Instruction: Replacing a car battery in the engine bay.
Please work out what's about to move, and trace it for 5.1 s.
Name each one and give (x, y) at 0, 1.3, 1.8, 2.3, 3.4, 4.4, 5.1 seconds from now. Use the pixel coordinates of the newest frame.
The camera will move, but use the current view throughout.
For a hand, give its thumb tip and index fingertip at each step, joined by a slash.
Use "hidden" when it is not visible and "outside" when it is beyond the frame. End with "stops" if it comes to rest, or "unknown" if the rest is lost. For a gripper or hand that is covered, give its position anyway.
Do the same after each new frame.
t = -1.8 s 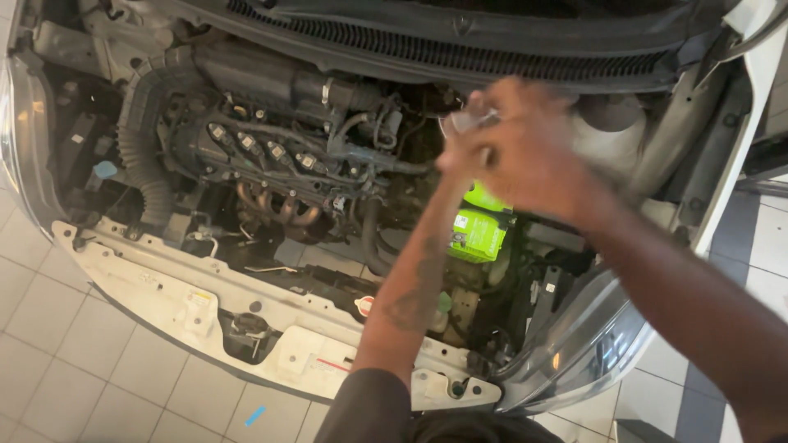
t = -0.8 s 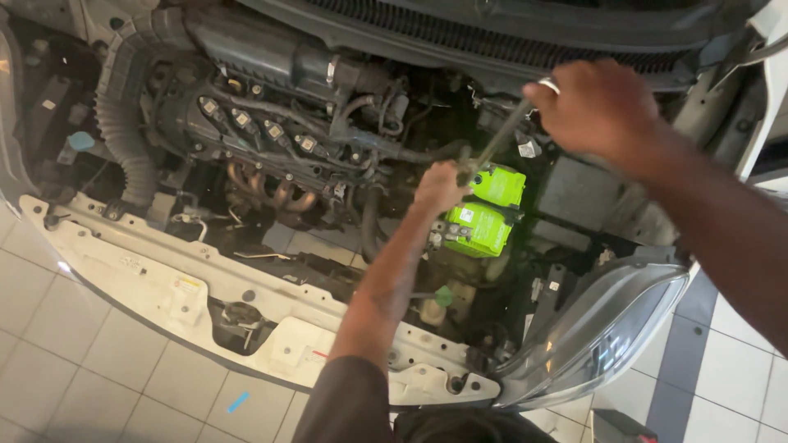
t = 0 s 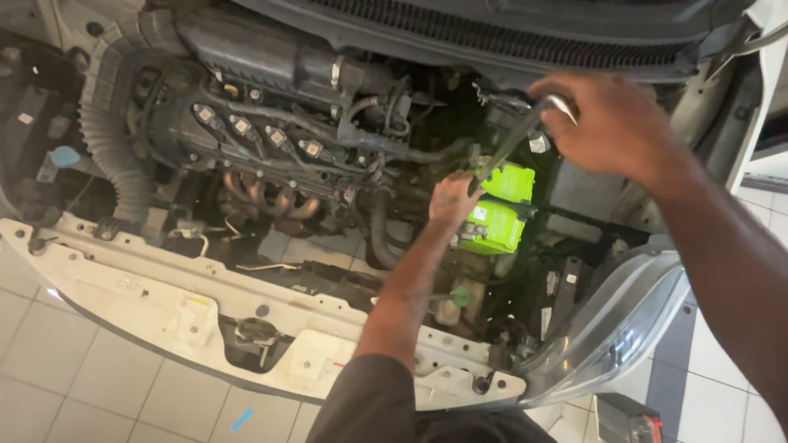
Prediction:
L-shaped chrome socket wrench: (513, 138) (516, 141) (661, 126) (628, 141) (680, 135) (641, 137) (590, 150)
left hand: (484, 188)/(474, 175) (483, 189)/(476, 181) (557, 188)/(561, 171) (557, 194)/(555, 178) (684, 131)/(669, 98) (622, 164)/(604, 142) (544, 190)/(531, 176)
right hand: (546, 110)/(533, 88) (540, 65)/(543, 48) (768, 37)/(762, 30) (716, 101)/(695, 75) (707, 184)/(740, 146) (676, 127)/(707, 116) (674, 142)/(643, 126)

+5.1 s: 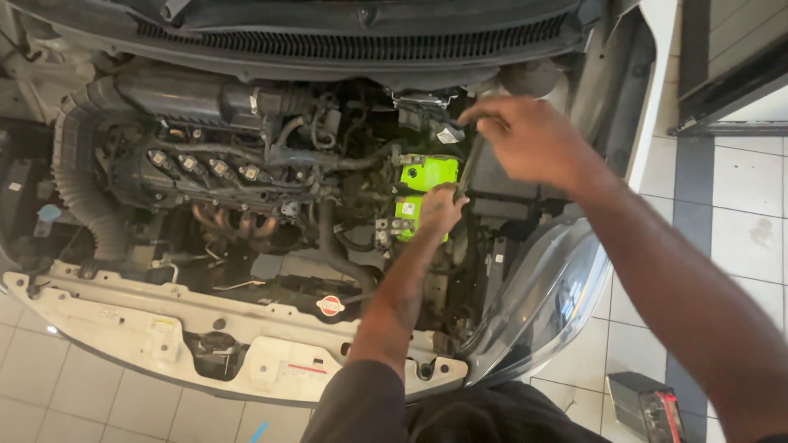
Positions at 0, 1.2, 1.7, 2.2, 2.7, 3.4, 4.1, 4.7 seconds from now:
L-shaped chrome socket wrench: (474, 153) (502, 130) (511, 125) (497, 151) (510, 140) (503, 142) (469, 157) (476, 165)
left hand: (468, 199)/(456, 188) (529, 146)/(518, 128) (532, 130)/(523, 129) (541, 125)/(532, 124) (547, 137)/(546, 123) (538, 134)/(522, 135) (461, 209)/(451, 199) (462, 205)/(450, 195)
right hand: (480, 123)/(464, 117) (500, 58)/(497, 52) (522, 62)/(532, 85) (512, 110)/(528, 105) (522, 81)/(521, 117) (506, 74)/(500, 63) (473, 135)/(498, 117) (488, 141)/(491, 128)

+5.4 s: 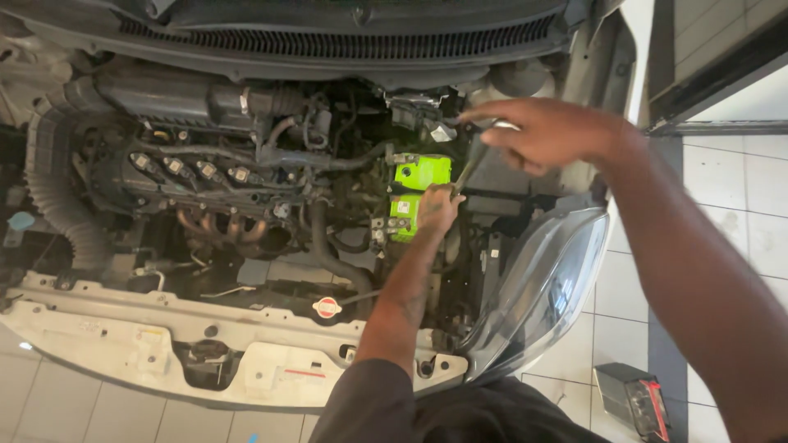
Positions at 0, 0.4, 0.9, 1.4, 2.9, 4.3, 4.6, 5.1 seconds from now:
L-shaped chrome socket wrench: (474, 155) (486, 154) (490, 159) (480, 161) (426, 113) (390, 107) (392, 117) (401, 103)
left hand: (464, 197)/(454, 186) (465, 197)/(460, 187) (466, 199)/(463, 186) (466, 201)/(464, 191) (420, 163)/(412, 152) (408, 166)/(391, 157) (410, 164)/(394, 156) (412, 160)/(402, 155)
right hand: (486, 134)/(473, 120) (498, 111)/(491, 106) (516, 92)/(516, 99) (478, 155)/(484, 134) outside/(385, 25) (320, 57)/(320, 68) (329, 74)/(325, 72) (350, 26)/(349, 40)

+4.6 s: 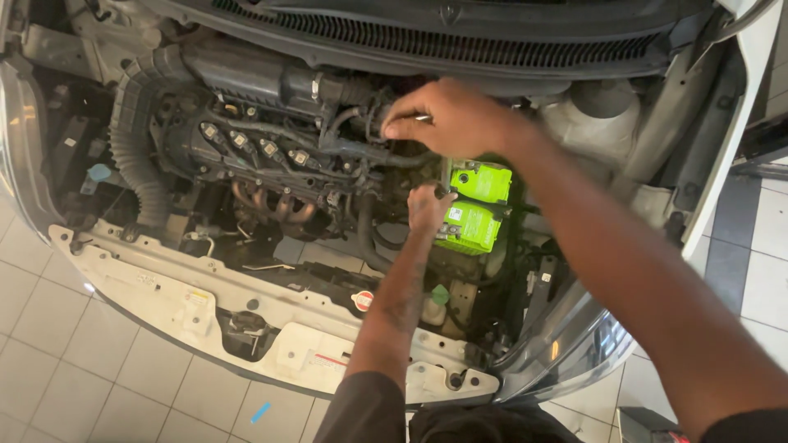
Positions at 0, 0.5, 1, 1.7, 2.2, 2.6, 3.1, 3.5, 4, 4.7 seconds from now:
L-shaped chrome socket wrench: (443, 158) (454, 144) (457, 146) (451, 141) (457, 143) (452, 147) (460, 148) (467, 147) (461, 156) (453, 159)
left hand: (455, 197)/(438, 187) (458, 194)/(447, 188) (456, 191)/(446, 188) (458, 172)/(448, 171) (465, 173)/(453, 176) (465, 174)/(454, 171) (462, 175)/(459, 166) (464, 180)/(463, 176) (459, 185)/(463, 182) (451, 196)/(450, 187)
right hand: (390, 131)/(385, 125) (414, 80)/(412, 92) (441, 100)/(475, 98) (443, 120)/(442, 123) (447, 96)/(459, 118) (438, 101)/(443, 121) (415, 88)/(427, 77) (462, 46)/(455, 71) (422, 102)/(463, 115) (450, 136)/(457, 121)

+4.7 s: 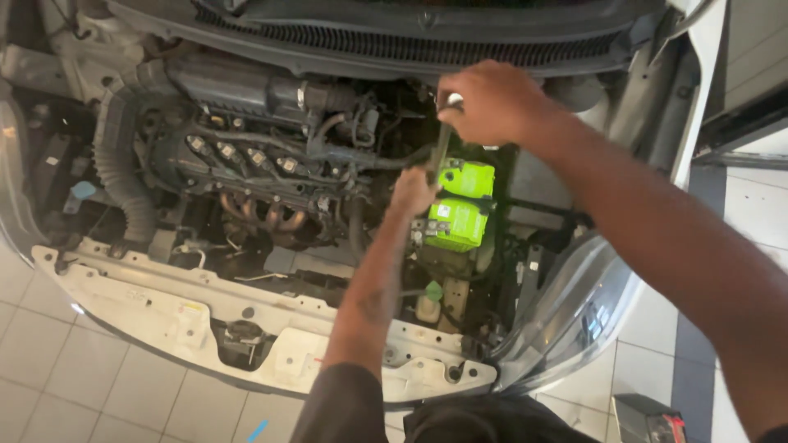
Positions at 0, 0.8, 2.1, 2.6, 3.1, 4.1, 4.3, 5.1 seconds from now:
L-shaped chrome socket wrench: (442, 143) (452, 139) (466, 150) (520, 164) (377, 242) (576, 331) (607, 437) (490, 432)
left hand: (441, 183)/(439, 173) (447, 188)/(438, 181) (455, 196)/(449, 185) (461, 231)/(456, 232) (372, 312)/(374, 317) (545, 442)/(539, 418) outside outside/(475, 437)
right hand: (440, 115)/(446, 100) (450, 102)/(447, 94) (470, 88)/(473, 102) (634, 44)/(572, 83) (461, 207)/(466, 198) (530, 423)/(521, 397) outside outside

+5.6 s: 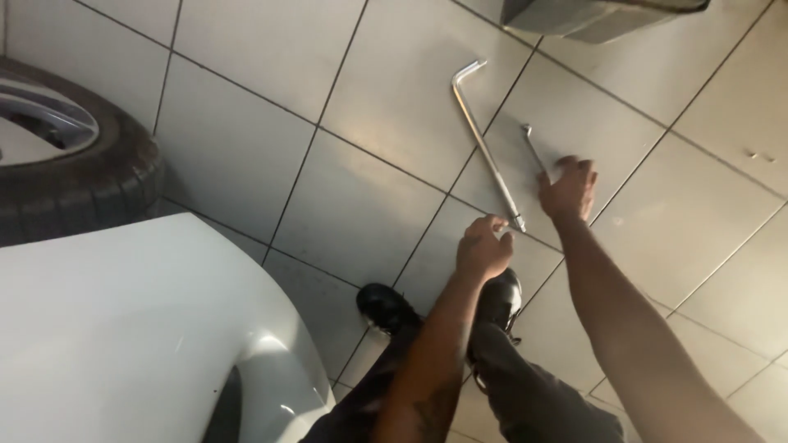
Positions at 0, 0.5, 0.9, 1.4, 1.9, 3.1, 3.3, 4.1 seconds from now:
steel ring spanner: (539, 160) outside hidden outside outside outside outside outside
right hand: (538, 173)/(552, 165) outside unknown

